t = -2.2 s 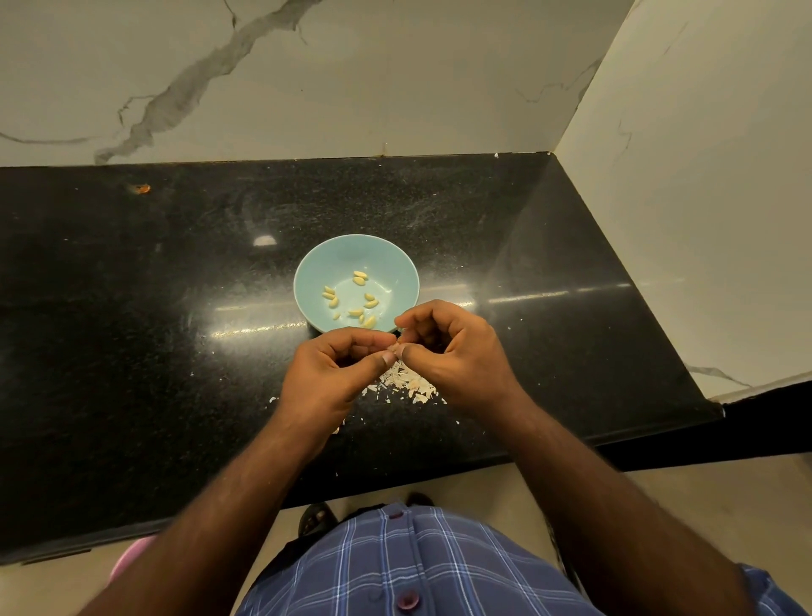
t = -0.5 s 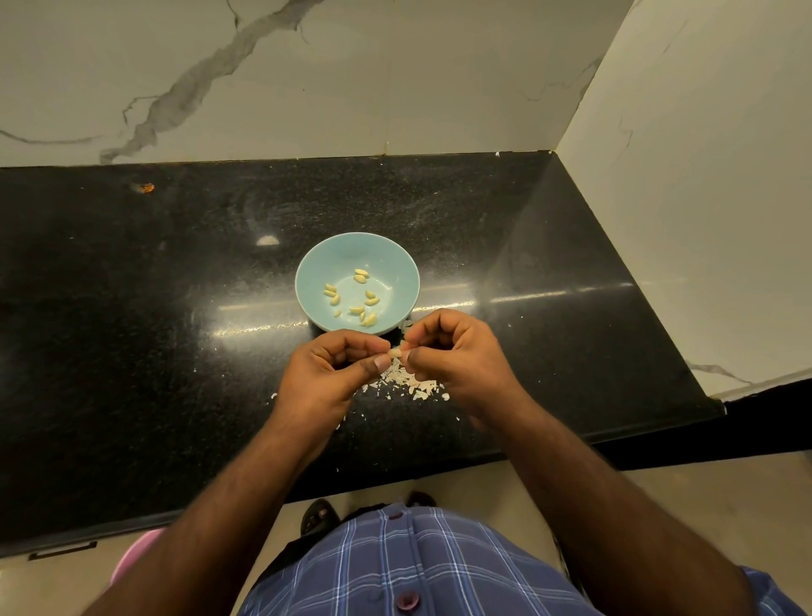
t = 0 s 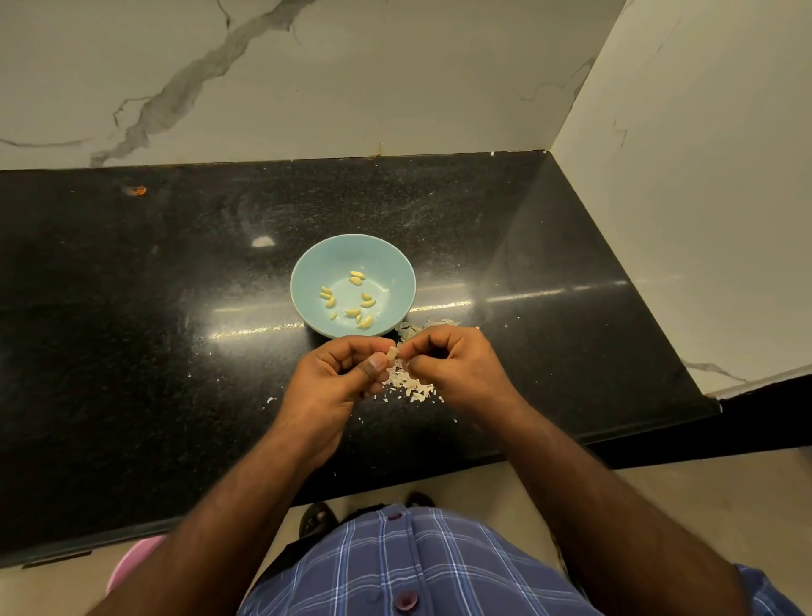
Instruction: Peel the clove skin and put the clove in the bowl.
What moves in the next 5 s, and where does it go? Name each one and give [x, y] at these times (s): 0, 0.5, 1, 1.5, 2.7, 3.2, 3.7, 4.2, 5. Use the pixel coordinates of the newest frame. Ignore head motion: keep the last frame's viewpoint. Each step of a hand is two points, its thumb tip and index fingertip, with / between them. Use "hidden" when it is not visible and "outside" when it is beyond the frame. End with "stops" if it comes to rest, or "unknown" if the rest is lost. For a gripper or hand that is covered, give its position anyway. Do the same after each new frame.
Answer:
small garlic clove: [392, 353] [392, 356] [394, 354] [391, 357] [388, 369] [389, 370] [385, 363] stops
left hand: [386, 360]/[396, 347] [388, 360]/[383, 355] [389, 358]/[392, 352] [386, 367]/[391, 348] [388, 377]/[394, 361] [388, 373]/[392, 359] [379, 364]/[385, 354] stops
right hand: [411, 363]/[399, 354] [392, 358]/[385, 344] [393, 358]/[389, 350] [391, 362]/[390, 357] [397, 386]/[396, 381] [397, 367]/[389, 372] [390, 366]/[389, 339] [401, 355]/[395, 334] [412, 348]/[408, 333]

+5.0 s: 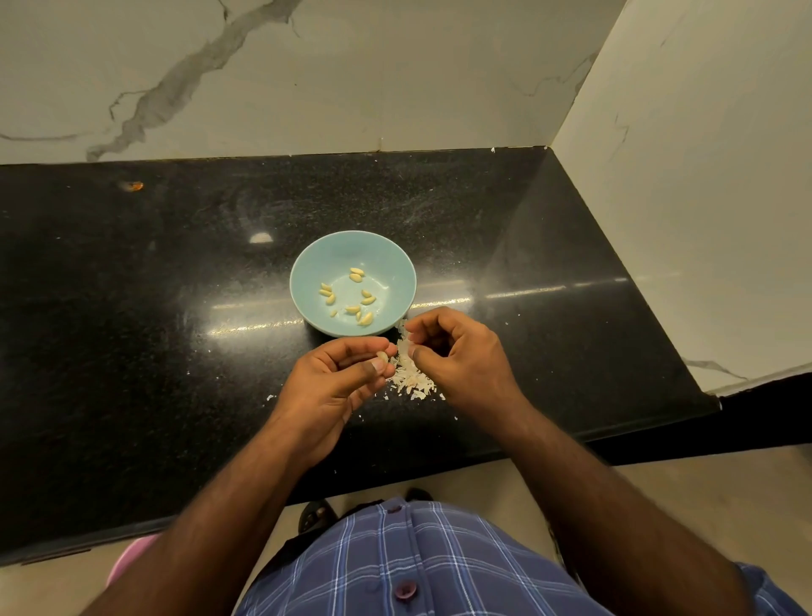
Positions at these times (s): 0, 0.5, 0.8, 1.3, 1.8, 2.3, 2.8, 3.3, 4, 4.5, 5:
small garlic clove: [383, 357] [393, 366] [406, 356] [390, 295] [356, 295] stops
garlic clove with thin stem: hidden hidden hidden [325, 382] [325, 382] [330, 390] [351, 367] [377, 362] [388, 354] [378, 346] [382, 350]
left hand: [383, 365]/[386, 345] [389, 366]/[387, 363] [377, 368]/[392, 365] [324, 365]/[334, 348] [296, 383]/[308, 371] [289, 380]/[302, 368] [349, 374]/[347, 362] [372, 373]/[381, 357] [378, 358]/[388, 342] [372, 350]/[377, 338] [383, 358]/[383, 339]
right hand: [413, 346]/[409, 331] [401, 364]/[397, 344] [409, 351]/[415, 348] [390, 302]/[385, 286] [341, 399]/[322, 394] [330, 388]/[327, 383] [357, 373]/[355, 364] [382, 370]/[384, 349] [394, 354]/[395, 338] [398, 348]/[393, 334] [385, 351]/[385, 328]

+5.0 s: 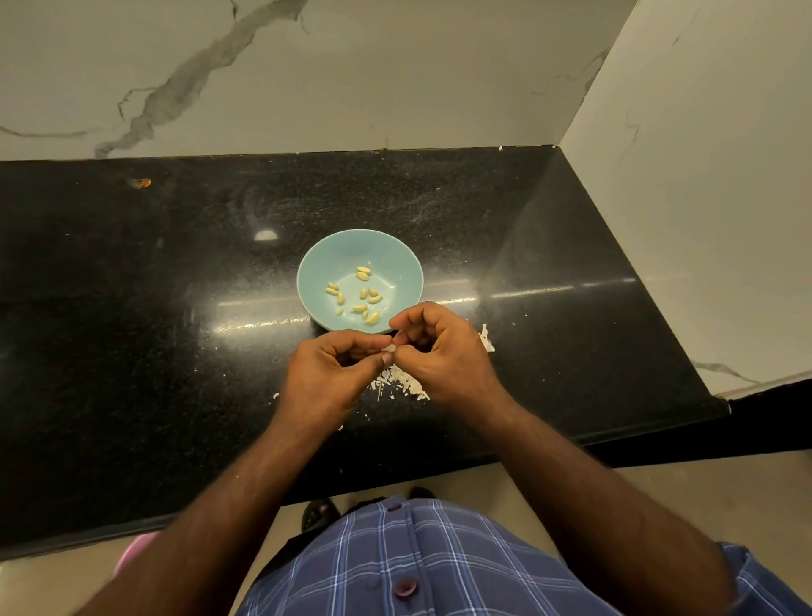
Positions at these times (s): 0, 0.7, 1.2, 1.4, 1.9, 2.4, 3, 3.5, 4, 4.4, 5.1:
left hand: [390, 358]/[391, 339] [388, 354]/[387, 337] [376, 346]/[382, 333] [376, 347]/[386, 338] [379, 346]/[373, 336] [381, 353]/[379, 344] [380, 356]/[380, 343] [386, 357]/[382, 344] [385, 349]/[383, 343] [385, 361]/[392, 347] [375, 354]/[382, 343]
right hand: [392, 351]/[392, 328] [395, 347]/[400, 324] [417, 360]/[411, 346] [410, 351]/[404, 332] [391, 349]/[389, 336] [399, 339]/[396, 319] [400, 350]/[396, 326] [395, 351]/[400, 324] [397, 353]/[394, 319] [398, 358]/[402, 327] [396, 355]/[393, 326]

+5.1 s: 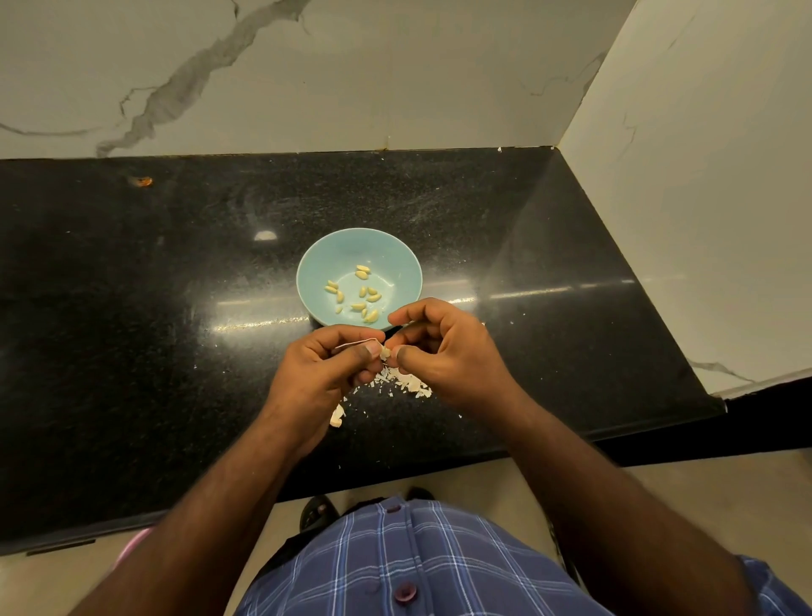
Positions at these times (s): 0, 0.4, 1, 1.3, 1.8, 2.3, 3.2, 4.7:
left hand: [374, 350]/[381, 339] [376, 347]/[385, 339] [376, 351]/[384, 338] [380, 356]/[386, 340] [389, 351]/[390, 342] [383, 351]/[389, 347] [381, 357]/[383, 348] [393, 357]/[406, 356]
right hand: [395, 352]/[392, 323] [395, 349]/[383, 323] [398, 351]/[392, 326] [413, 339]/[407, 326] [398, 357]/[391, 340] [398, 359]/[391, 335] [410, 356]/[401, 335] [408, 349]/[402, 351]

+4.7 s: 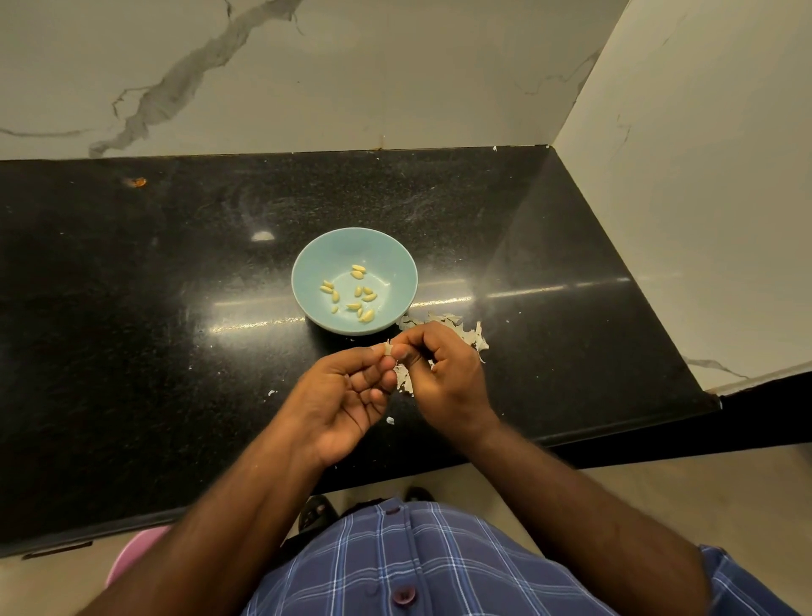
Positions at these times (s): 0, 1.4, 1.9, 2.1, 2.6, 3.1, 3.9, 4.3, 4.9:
left hand: [388, 356]/[401, 355] [382, 352]/[381, 347] [378, 356]/[384, 346] [383, 354]/[385, 346] [380, 352]/[376, 339] [377, 350]/[372, 340] [380, 345]/[377, 339] [385, 344]/[381, 339] [376, 340]/[377, 336]
right hand: [403, 348]/[397, 350] [418, 355]/[411, 340] [398, 352]/[392, 331] [390, 360]/[382, 336] [388, 353]/[386, 336] [397, 348]/[394, 324] [402, 344]/[395, 324] [392, 349]/[392, 336] [394, 348]/[395, 341]

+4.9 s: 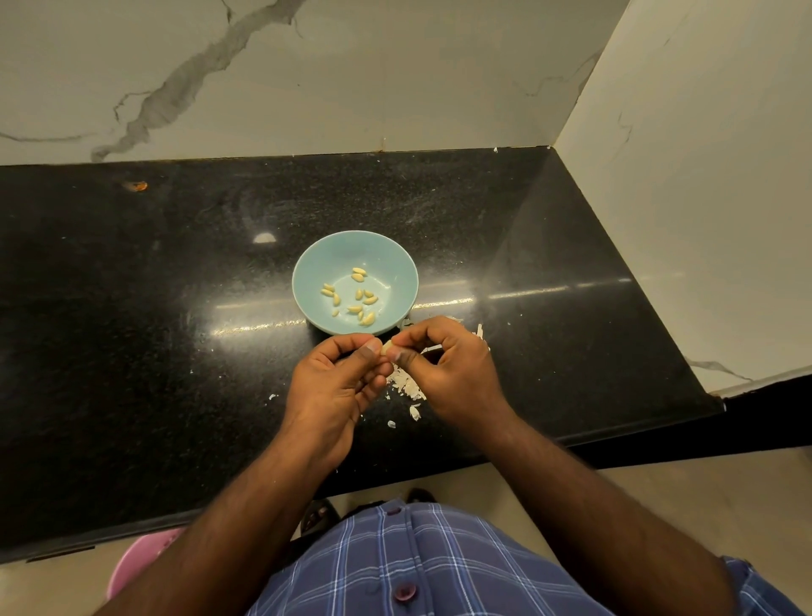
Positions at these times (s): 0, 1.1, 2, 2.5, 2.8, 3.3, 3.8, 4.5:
garlic clove with thin stem: [387, 348] [388, 360] [380, 298] [335, 308] stops
unpeeled garlic clove: hidden hidden hidden [323, 389] [323, 389] [314, 404] [340, 383] [394, 371]
left hand: [377, 344]/[377, 340] [383, 359]/[382, 345] [325, 378]/[335, 364] [297, 386]/[311, 375] [297, 398]/[305, 387] [297, 409]/[298, 403] [333, 380]/[342, 380] [383, 371]/[382, 362]
right hand: [395, 352]/[396, 344] [399, 352]/[397, 335] [380, 307]/[378, 293] [385, 399]/[379, 390] [342, 391]/[342, 389] [310, 400]/[321, 401] [342, 389]/[338, 373] [394, 373]/[389, 354]

